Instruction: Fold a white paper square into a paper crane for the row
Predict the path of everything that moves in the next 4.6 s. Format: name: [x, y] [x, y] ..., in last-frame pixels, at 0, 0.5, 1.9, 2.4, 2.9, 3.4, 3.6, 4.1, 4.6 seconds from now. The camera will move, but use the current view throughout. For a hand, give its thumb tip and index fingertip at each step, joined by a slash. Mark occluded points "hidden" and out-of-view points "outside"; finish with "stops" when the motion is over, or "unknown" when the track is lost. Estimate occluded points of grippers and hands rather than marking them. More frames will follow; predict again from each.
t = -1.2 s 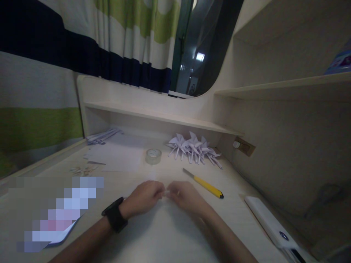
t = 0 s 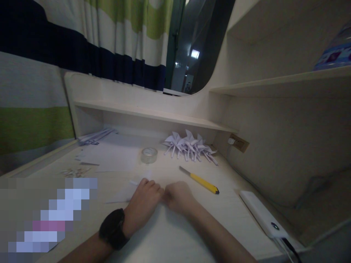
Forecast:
thin rolled white paper stick: [145, 186] [145, 186] hidden hidden [142, 183] [150, 181] [148, 184] stops
yellow utility knife: [200, 180] [200, 180] [200, 180] [200, 180] [200, 180] [195, 177] [196, 177] [193, 173] [172, 178]
left hand: [161, 194]/[160, 198] [160, 194]/[160, 197] [156, 187]/[159, 192] [160, 185]/[160, 190] [159, 188]/[166, 183] [158, 168]/[161, 169] [157, 167]/[161, 167] stops
right hand: [164, 197]/[167, 197] [164, 196]/[167, 197] [165, 185]/[164, 187] [166, 184]/[166, 189] [166, 178]/[164, 187] [193, 175]/[195, 171] [193, 180]/[195, 177] [190, 177]/[185, 161] [180, 189]/[166, 173]

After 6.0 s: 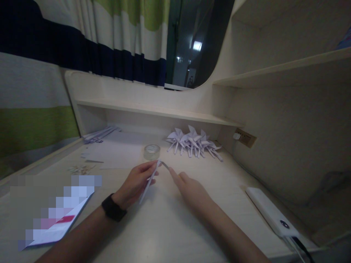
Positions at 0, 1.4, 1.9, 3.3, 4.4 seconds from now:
thin rolled white paper stick: [150, 182] [151, 170] [150, 170] [151, 169] [152, 173]
yellow utility knife: [175, 176] [177, 180] [183, 195] hidden [198, 214]
right hand: [183, 187]/[169, 169] [176, 188]/[169, 169] [175, 185]/[170, 167] [182, 186]/[168, 173] [181, 187]/[171, 175]

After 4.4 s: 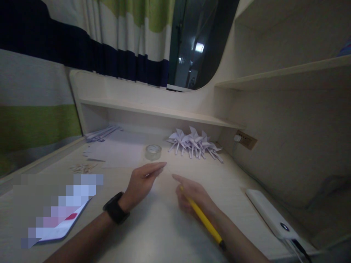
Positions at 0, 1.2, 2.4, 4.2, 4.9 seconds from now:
thin rolled white paper stick: [154, 172] [158, 175] [156, 180] [169, 169] [169, 169]
yellow utility knife: [201, 214] [205, 193] [204, 176] [211, 184] [213, 186]
white paper square: hidden hidden hidden [138, 184] [153, 204]
left hand: [162, 170]/[166, 163] [166, 172]/[168, 170] [166, 174]/[165, 177] [143, 171]/[142, 173] [147, 216]/[156, 202]
right hand: [184, 187]/[173, 175] [194, 192]/[176, 177] [203, 179]/[194, 168] [202, 179]/[197, 173] [159, 203]/[155, 188]

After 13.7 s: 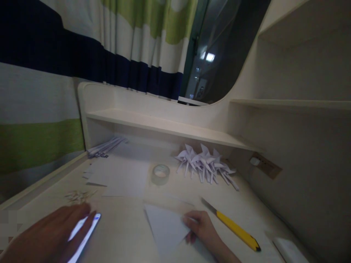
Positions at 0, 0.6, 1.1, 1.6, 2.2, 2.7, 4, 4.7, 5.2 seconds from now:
white paper square: [166, 226] [168, 230] [175, 233] [186, 208] [186, 201] [186, 201] [186, 208] [181, 209] [180, 213]
right hand: [183, 216]/[183, 228] [185, 222]/[185, 230] [190, 223]/[190, 226] [197, 209]/[195, 211] [193, 198]/[197, 209] [195, 205]/[197, 213] [194, 211]/[201, 224] [197, 209]/[196, 207] [198, 210]/[196, 207]

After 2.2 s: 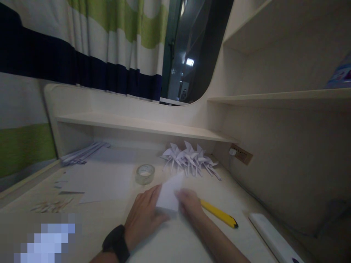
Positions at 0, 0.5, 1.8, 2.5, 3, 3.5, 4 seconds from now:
white paper square: [169, 195] [169, 195] [169, 200] [164, 203] [163, 207] [166, 200] [169, 202]
left hand: [164, 212]/[162, 187] [163, 208]/[161, 189] [166, 199]/[171, 197] [156, 197]/[159, 202] [152, 204]/[153, 208] [152, 197]/[155, 199] [154, 199]/[156, 201]
right hand: [175, 190]/[181, 201] [177, 197]/[180, 204] [175, 202]/[183, 213] [179, 200]/[179, 199] [180, 201]/[180, 199] [180, 199]/[177, 192] [178, 204]/[176, 195]

